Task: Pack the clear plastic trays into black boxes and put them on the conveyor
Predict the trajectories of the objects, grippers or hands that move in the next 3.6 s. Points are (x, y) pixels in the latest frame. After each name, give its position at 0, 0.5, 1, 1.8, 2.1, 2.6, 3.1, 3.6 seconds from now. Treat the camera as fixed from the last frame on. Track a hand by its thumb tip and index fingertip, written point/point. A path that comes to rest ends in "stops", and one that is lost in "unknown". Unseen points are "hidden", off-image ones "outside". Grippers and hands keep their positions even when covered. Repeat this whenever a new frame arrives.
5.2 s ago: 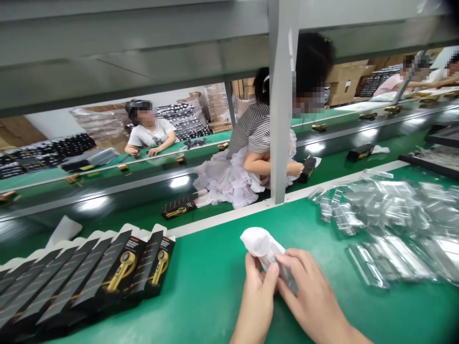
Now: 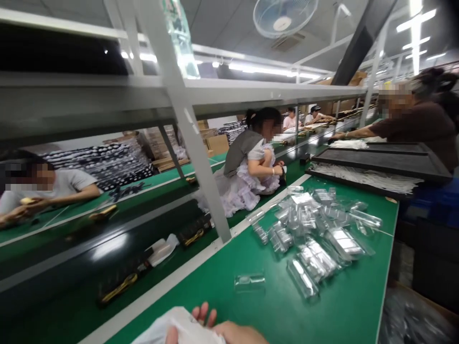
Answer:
white wrapped handheld fan: hidden hidden outside (227, 284) (225, 285) (240, 308) (244, 333) (243, 314)
clear plastic tray: (249, 282) (254, 281) (224, 338) (251, 271) (246, 276) (268, 295) (270, 313) (260, 308)
black and gold box: hidden outside outside outside outside (196, 341) outside outside

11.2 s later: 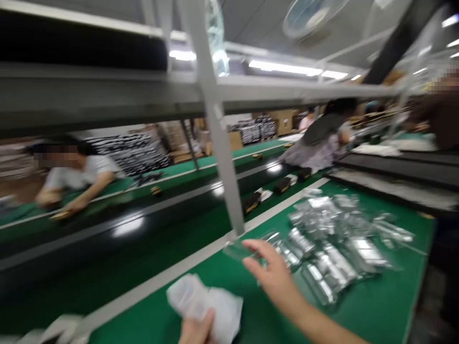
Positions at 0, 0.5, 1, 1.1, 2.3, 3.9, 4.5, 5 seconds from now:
clear plastic tray: (239, 251) (227, 321) (228, 327) (230, 329) (262, 311) hidden hidden hidden
white wrapped handheld fan: hidden (217, 310) (233, 303) (235, 306) (258, 318) (218, 229) stops
black and gold box: hidden outside outside outside outside (219, 224) stops
white wrapped handheld fan: hidden outside outside outside outside hidden (212, 296) (231, 319)
clear plastic tray: hidden (265, 281) (265, 281) (265, 281) (265, 281) hidden (236, 276) (248, 323)
right hand: (244, 266)/(240, 252) (232, 336)/(219, 316) (239, 336)/(228, 302) (240, 331)/(231, 304) (264, 308)/(259, 314) unknown

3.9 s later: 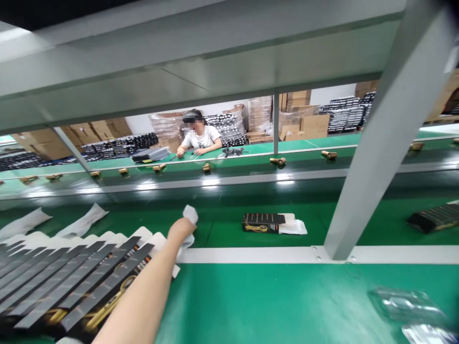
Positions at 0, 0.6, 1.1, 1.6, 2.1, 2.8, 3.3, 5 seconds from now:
white wrapped handheld fan: hidden outside outside hidden hidden hidden hidden (299, 219)
clear plastic tray: hidden (348, 320) outside outside outside outside outside hidden
black and gold box: (115, 287) (115, 287) (115, 287) (115, 287) (258, 318) hidden outside (260, 229)

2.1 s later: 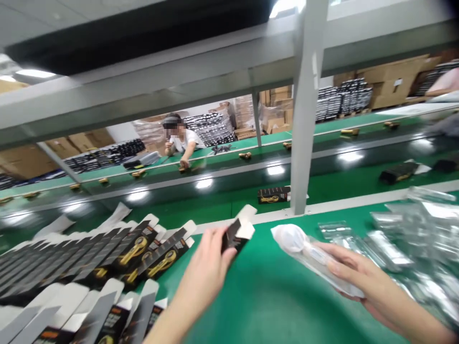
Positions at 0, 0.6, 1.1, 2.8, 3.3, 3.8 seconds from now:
white wrapped handheld fan: (312, 256) (356, 307) (348, 272) (266, 188) (278, 188) (278, 188)
clear plastic tray: (324, 262) (351, 315) (339, 289) hidden hidden hidden
black and gold box: (234, 236) (308, 322) (305, 284) (239, 199) (257, 195) (257, 195)
clear plastic tray: hidden hidden hidden hidden (309, 248) (321, 231)
left hand: (228, 247)/(227, 230) outside/(294, 300) (292, 305)/(291, 275) (259, 197)/(261, 189) (299, 273)/(290, 241) (305, 275)/(292, 248)
right hand: (329, 259)/(312, 247) (351, 324)/(332, 311) (335, 301)/(314, 272) unknown

